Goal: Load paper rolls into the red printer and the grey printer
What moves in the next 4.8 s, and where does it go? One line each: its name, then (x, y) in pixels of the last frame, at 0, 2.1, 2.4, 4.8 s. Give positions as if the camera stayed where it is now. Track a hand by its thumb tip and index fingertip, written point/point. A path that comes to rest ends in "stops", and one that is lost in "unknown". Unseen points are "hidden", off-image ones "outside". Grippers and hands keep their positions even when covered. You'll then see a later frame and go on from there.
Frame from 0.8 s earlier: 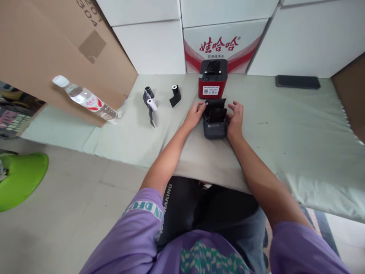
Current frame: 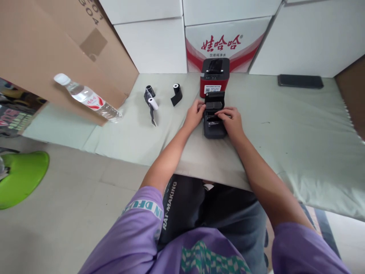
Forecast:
black paper roll with white core: (213, 120) (165, 95) hidden (163, 94)
left hand: (206, 104)/(205, 106) (210, 104)/(212, 102) (209, 104)/(212, 102) (208, 103)/(209, 105)
right hand: (219, 115)/(215, 114) (163, 95)/(160, 91) (156, 101)/(152, 93) unknown

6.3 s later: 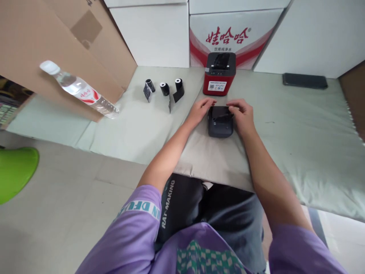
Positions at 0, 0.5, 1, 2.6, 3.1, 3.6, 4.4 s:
grey portable printer: (220, 123) (221, 123) (220, 123) (254, 90) stops
red printer with black top: (219, 74) (219, 74) (219, 74) (219, 74) (219, 74) (220, 84) (219, 107)
left hand: (215, 98)/(217, 103) (220, 114)/(223, 106) (210, 96)/(213, 99) (212, 101)/(215, 102) (207, 82)/(203, 76) (210, 83)/(211, 78) (203, 108)/(209, 92)
right hand: (228, 105)/(224, 105) (224, 109)/(220, 106) (216, 135)/(233, 113) unknown

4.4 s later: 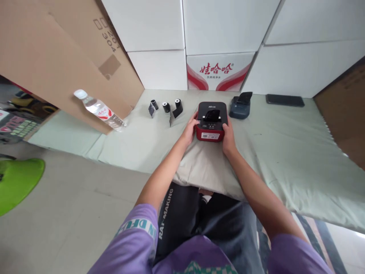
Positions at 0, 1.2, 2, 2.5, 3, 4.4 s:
black paper roll with white core: (166, 107) (166, 107) (166, 107) (166, 107) (166, 107) (210, 116)
black paper roll with long tail: hidden (211, 117) (210, 115) (153, 99) (161, 116) (161, 116)
left hand: (198, 122)/(202, 110) (205, 120)/(207, 119) (203, 118)/(210, 116) (157, 97)/(156, 97) (169, 103)/(171, 96) (210, 120)/(212, 118)
right hand: (223, 123)/(223, 113) (228, 122)/(223, 119) (226, 122)/(221, 120) stops

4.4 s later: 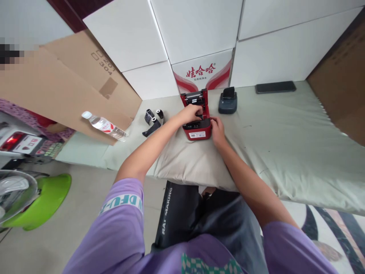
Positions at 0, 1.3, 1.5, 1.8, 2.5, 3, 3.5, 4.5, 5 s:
grey portable printer: (228, 103) (228, 103) (228, 103) (228, 103) (228, 103) (228, 103) (228, 103) (232, 98) (208, 117)
red printer with black top: (197, 123) (198, 123) (198, 122) (197, 121) (196, 121) (199, 98) (199, 100) (195, 100) (195, 100)
left hand: (199, 119)/(201, 117) (193, 113)/(193, 113) (191, 118)/(194, 113) (190, 120)/(192, 108) (190, 125)/(187, 117) (195, 102)/(197, 95) (189, 103)/(190, 99) (183, 109)/(184, 112) (193, 107)/(203, 106)
right hand: (211, 118)/(209, 119) (211, 118)/(210, 118) (211, 119)/(209, 118) (211, 119)/(210, 118) (208, 120)/(206, 118) (202, 101)/(208, 93) (207, 104)/(212, 99) (223, 106)/(243, 92) (196, 130)/(216, 111)

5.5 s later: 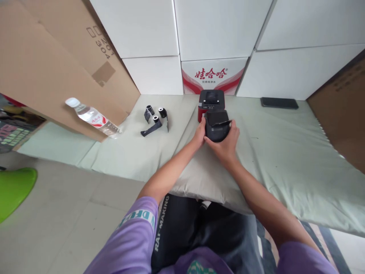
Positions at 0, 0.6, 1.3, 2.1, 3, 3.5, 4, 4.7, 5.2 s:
grey portable printer: (217, 127) (211, 136) (212, 137) (213, 139) (214, 136) (211, 138) (212, 138) (211, 138) (210, 144)
left hand: (203, 117)/(212, 118) (202, 126)/(205, 135) (202, 130)/(204, 129) (201, 133)/(206, 124) (202, 132)/(207, 126) (199, 129)/(207, 122) (199, 131)/(205, 124) (202, 129)/(208, 121) (202, 124)/(205, 124)
right hand: (205, 138)/(231, 119) (202, 144)/(219, 123) unknown

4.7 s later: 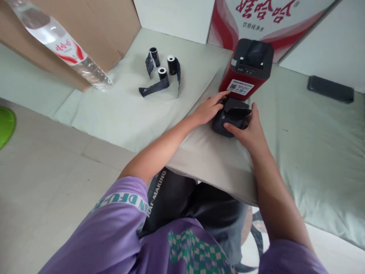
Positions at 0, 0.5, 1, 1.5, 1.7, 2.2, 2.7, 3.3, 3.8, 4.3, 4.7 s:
grey portable printer: (231, 118) (227, 124) stops
white paper roll with dark tail: hidden (228, 117) (229, 118) (228, 116) (229, 117) (232, 112) (238, 104) (290, 103) (290, 76) (273, 87) (275, 87)
left hand: (223, 103)/(234, 93) (227, 95)/(228, 96) (229, 109)/(225, 111) (228, 117)/(227, 113) (227, 120)/(226, 115) (226, 114)/(230, 109) (238, 108)/(242, 99) (226, 92)/(225, 82) (215, 91)/(218, 86) (217, 89)/(219, 87) (215, 80)/(217, 79)
right hand: (222, 127)/(248, 101) (225, 130)/(244, 99) (245, 118)/(249, 110) (242, 115)/(245, 111) (243, 114)/(245, 111) (247, 109)/(251, 107) (248, 112)/(244, 104) (282, 108)/(290, 101) (280, 83)/(282, 83) (282, 80)/(288, 80) (271, 105)/(268, 108)

